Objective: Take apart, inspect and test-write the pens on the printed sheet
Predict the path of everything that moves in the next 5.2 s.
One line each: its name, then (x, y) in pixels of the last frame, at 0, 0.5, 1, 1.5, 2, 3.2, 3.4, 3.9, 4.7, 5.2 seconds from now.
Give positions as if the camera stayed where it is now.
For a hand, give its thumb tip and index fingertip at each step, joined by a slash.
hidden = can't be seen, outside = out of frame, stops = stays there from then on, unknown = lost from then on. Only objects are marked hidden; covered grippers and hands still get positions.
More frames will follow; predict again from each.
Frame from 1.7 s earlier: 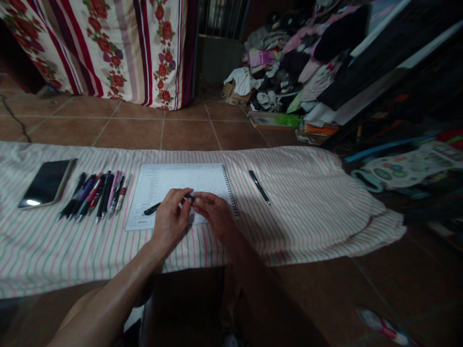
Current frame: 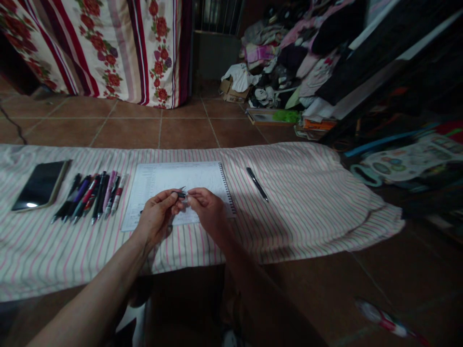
black pen grip section: (181, 195) (182, 196) (184, 196) (184, 198) (183, 202) (182, 205) (182, 205) (178, 201) (180, 201) (189, 204)
small pen spring: hidden hidden hidden hidden hidden hidden hidden (189, 206) (196, 199) hidden
left hand: (182, 195)/(182, 194) (183, 195)/(181, 196) (185, 195)/(181, 199) (185, 196)/(182, 201) (185, 199)/(183, 206) (183, 200)/(179, 205) (182, 201)/(178, 205) (174, 196)/(173, 200) (176, 199)/(178, 200) (187, 201)/(190, 201)
right hand: (189, 198)/(187, 194) (189, 199)/(185, 195) (191, 198)/(188, 199) (191, 200)/(191, 200) (192, 206)/(191, 207) (194, 211)/(190, 211) (193, 211)/(190, 211) (195, 209)/(193, 210) (203, 199)/(199, 200) (202, 198)/(196, 200)

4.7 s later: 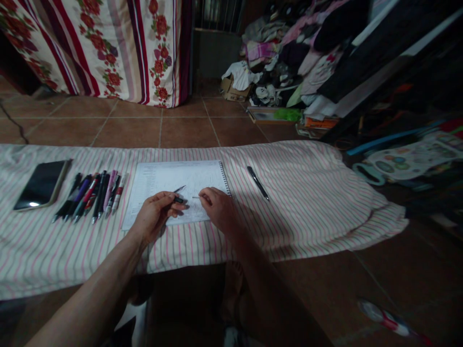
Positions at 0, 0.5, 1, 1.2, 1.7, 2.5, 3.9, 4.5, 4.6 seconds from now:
black pen grip section: (180, 200) (190, 203) (189, 204) (187, 204) (186, 204) (186, 205) (188, 198) stops
left hand: (177, 198)/(178, 199) (187, 200)/(190, 200) (187, 199)/(190, 201) (185, 200)/(187, 202) (183, 200)/(185, 203) (183, 201)/(185, 203) (189, 198)/(186, 198) stops
right hand: (203, 198)/(200, 199) (202, 197)/(197, 199) (205, 197)/(199, 196) (207, 198)/(199, 196) (200, 210)/(197, 207) (203, 211)/(198, 207) (192, 199)/(191, 197) (195, 197)/(193, 191) (196, 194)/(194, 189)

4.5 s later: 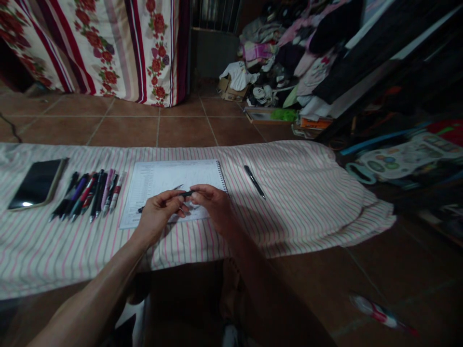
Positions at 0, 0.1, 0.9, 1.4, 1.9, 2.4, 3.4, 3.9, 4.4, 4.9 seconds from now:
black pen grip section: (187, 194) (187, 193) (185, 194) (186, 194) (185, 193) (187, 195) (185, 192) (186, 194) (187, 198) (183, 205)
left hand: (186, 199)/(187, 195) (184, 197)/(186, 193) (185, 198)/(186, 194) (186, 199)/(186, 195) (186, 199)/(187, 194) (189, 201)/(187, 202) (188, 200)/(186, 206) (189, 202)/(186, 206) (189, 203)/(187, 204) (189, 208)/(189, 206)
right hand: (193, 195)/(191, 190) (194, 193)/(192, 188) (189, 194)/(189, 190) (190, 191)/(191, 188) (191, 191)/(193, 186) (190, 194)/(187, 190) (183, 198)/(180, 202) (188, 198)/(192, 186) (188, 199)/(193, 194) (187, 204)/(188, 204)

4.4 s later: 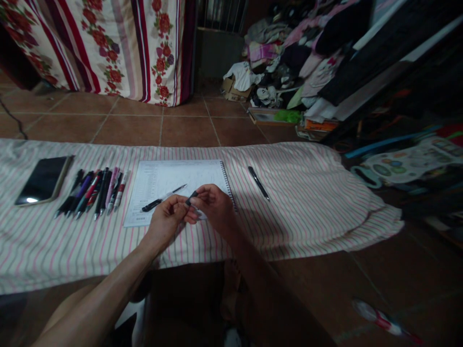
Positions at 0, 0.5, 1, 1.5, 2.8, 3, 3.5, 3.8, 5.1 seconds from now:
clear pen barrel with black clip end: (154, 204) (154, 204) (149, 202) (138, 202) (161, 199) (162, 198) (162, 195) (161, 195) (150, 199)
black pen grip section: (192, 198) (188, 205) (145, 206) (124, 209) (160, 203) (161, 203) (161, 200) (161, 200) (173, 188)
thin ink refill: (178, 189) (178, 189) (159, 193) (156, 193) (194, 193) (203, 190) (205, 187) (195, 185) (181, 186)
left hand: (194, 203)/(191, 204) (194, 208)/(193, 206) (147, 205)/(148, 200) (137, 207)/(142, 202) (157, 206)/(165, 202) (156, 206)/(165, 201) (157, 205)/(163, 199) (158, 204)/(163, 199) (178, 192)/(179, 184)
right hand: (192, 199)/(197, 194) (191, 204)/(192, 204) (175, 193)/(168, 188) (178, 190)/(173, 191) (211, 189)/(209, 194) (219, 187)/(216, 192) (222, 187)/(219, 188) (213, 188)/(209, 188) (187, 190)/(186, 186)

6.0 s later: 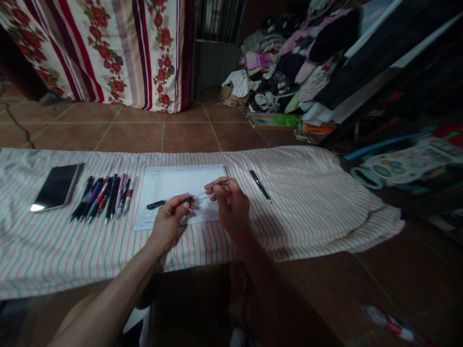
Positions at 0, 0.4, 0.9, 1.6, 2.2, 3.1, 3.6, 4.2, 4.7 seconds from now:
black pen grip section: (189, 200) (190, 202) (191, 202) (193, 204) (193, 205) (198, 198) (206, 190) (196, 187) (204, 193)
thin ink refill: (214, 189) (211, 190) (210, 192) (211, 194) (212, 195) (211, 193) (227, 184) (237, 182) (231, 189)
left hand: (192, 204)/(192, 197) (194, 204)/(194, 198) (196, 204)/(195, 201) (196, 208)/(197, 203) (196, 209)/(198, 206) (204, 200)/(208, 200) (208, 194)/(210, 189) (200, 190)/(200, 185) (203, 196)/(208, 192)
right hand: (217, 184)/(213, 187) (212, 188)/(207, 191) (211, 189)/(207, 192) (206, 194)/(207, 193) (206, 197)/(207, 197) (207, 194)/(206, 195) (217, 184)/(215, 184) (234, 177)/(233, 178) (229, 182)/(229, 184)

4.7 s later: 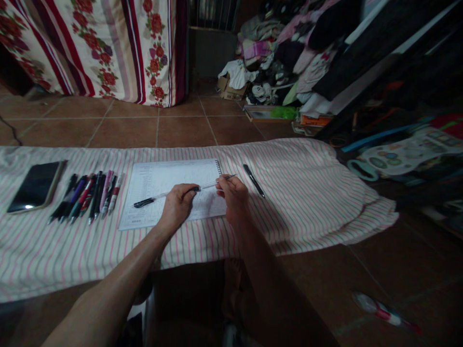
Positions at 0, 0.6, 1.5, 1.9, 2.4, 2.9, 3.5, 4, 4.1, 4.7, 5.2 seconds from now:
clear pen barrel with black clip end: (147, 201) (147, 201) (147, 201) (147, 201) (163, 194) (160, 195) (159, 193) (154, 190) stops
black pen grip section: (195, 189) (187, 184) (163, 188) (174, 196) (203, 181) (209, 186) (208, 185) (209, 184) (208, 184) (205, 185) (201, 183)
thin ink refill: (217, 184) (205, 186) (194, 183) stops
left hand: (193, 192)/(198, 187) (189, 187)/(191, 182) (168, 193)/(167, 184) (173, 200)/(176, 194) (166, 192)/(170, 189) (158, 197)/(159, 192) (154, 196)/(158, 194) (147, 194)/(150, 190) stops
right hand: (220, 177)/(220, 179) (210, 185)/(217, 174) (193, 192)/(190, 188) (182, 192)/(180, 187) (207, 185)/(208, 182) (213, 190)/(210, 189) (207, 186)/(207, 186) (212, 185)/(208, 181) (212, 184)/(208, 181) (198, 181)/(202, 183) (195, 182)/(201, 184)

